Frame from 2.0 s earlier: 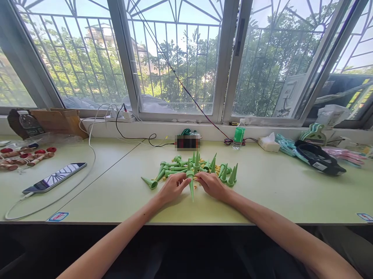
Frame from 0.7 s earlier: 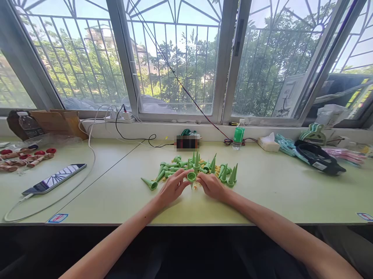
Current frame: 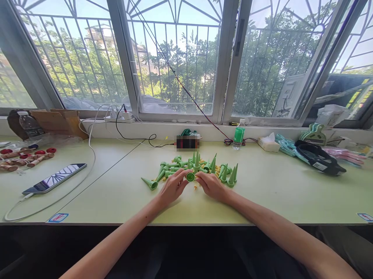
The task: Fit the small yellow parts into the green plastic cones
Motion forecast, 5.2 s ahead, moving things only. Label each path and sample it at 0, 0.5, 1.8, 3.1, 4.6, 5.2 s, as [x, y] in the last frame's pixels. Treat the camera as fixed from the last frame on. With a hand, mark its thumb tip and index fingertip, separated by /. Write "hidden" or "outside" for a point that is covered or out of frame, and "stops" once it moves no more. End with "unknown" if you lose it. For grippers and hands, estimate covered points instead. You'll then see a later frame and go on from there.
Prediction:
left hand: [188, 179]/[193, 173] [187, 174]/[187, 179] [192, 182]/[195, 180] [187, 174]/[186, 185] [188, 183]/[193, 176] [184, 173]/[183, 185]

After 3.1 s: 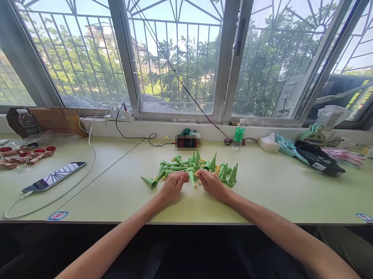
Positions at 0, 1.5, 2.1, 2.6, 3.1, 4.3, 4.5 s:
left hand: [187, 173]/[186, 184] [188, 182]/[192, 175] [184, 172]/[183, 184] [188, 177]/[182, 189] [190, 182]/[190, 185] [186, 173]/[185, 180] [188, 173]/[185, 188]
right hand: [198, 176]/[196, 178] [197, 180]/[200, 185] [198, 176]/[195, 177] stops

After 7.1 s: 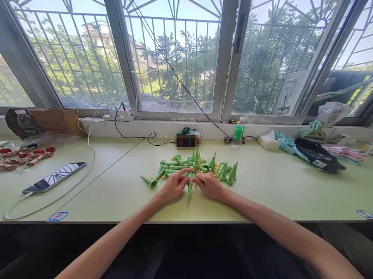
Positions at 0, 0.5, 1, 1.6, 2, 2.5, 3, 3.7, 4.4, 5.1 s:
green plastic cone: [190, 188] [189, 187] [189, 183] [185, 170] stops
left hand: [191, 178]/[194, 172] [191, 180]/[195, 174] [194, 184]/[195, 175] [187, 175]/[183, 180] stops
right hand: [192, 179]/[200, 186] [193, 177]/[201, 186] [195, 173]/[201, 184] [194, 185]/[193, 182] [194, 185]/[197, 186] [198, 175]/[201, 180] [198, 172]/[200, 177] [196, 174]/[197, 175] [198, 173]/[200, 176] [197, 174]/[200, 178]

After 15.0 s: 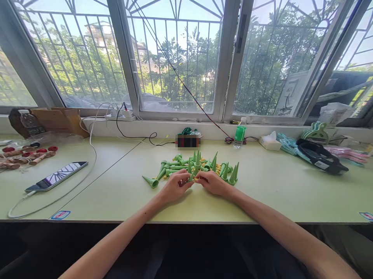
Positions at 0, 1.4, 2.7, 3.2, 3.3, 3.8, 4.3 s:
green plastic cone: [190, 173] [190, 177] [182, 145] [189, 154] [190, 155] stops
small yellow part: [195, 179] [195, 179] [189, 148] hidden hidden hidden hidden
left hand: [193, 182]/[187, 187] [194, 183]/[196, 181] [189, 150]/[185, 154] [194, 157]/[188, 162] [193, 159]/[188, 164] [193, 160]/[186, 165] [183, 155]/[181, 157]
right hand: [196, 180]/[196, 183] [197, 181]/[195, 184] [196, 185]/[202, 189] stops

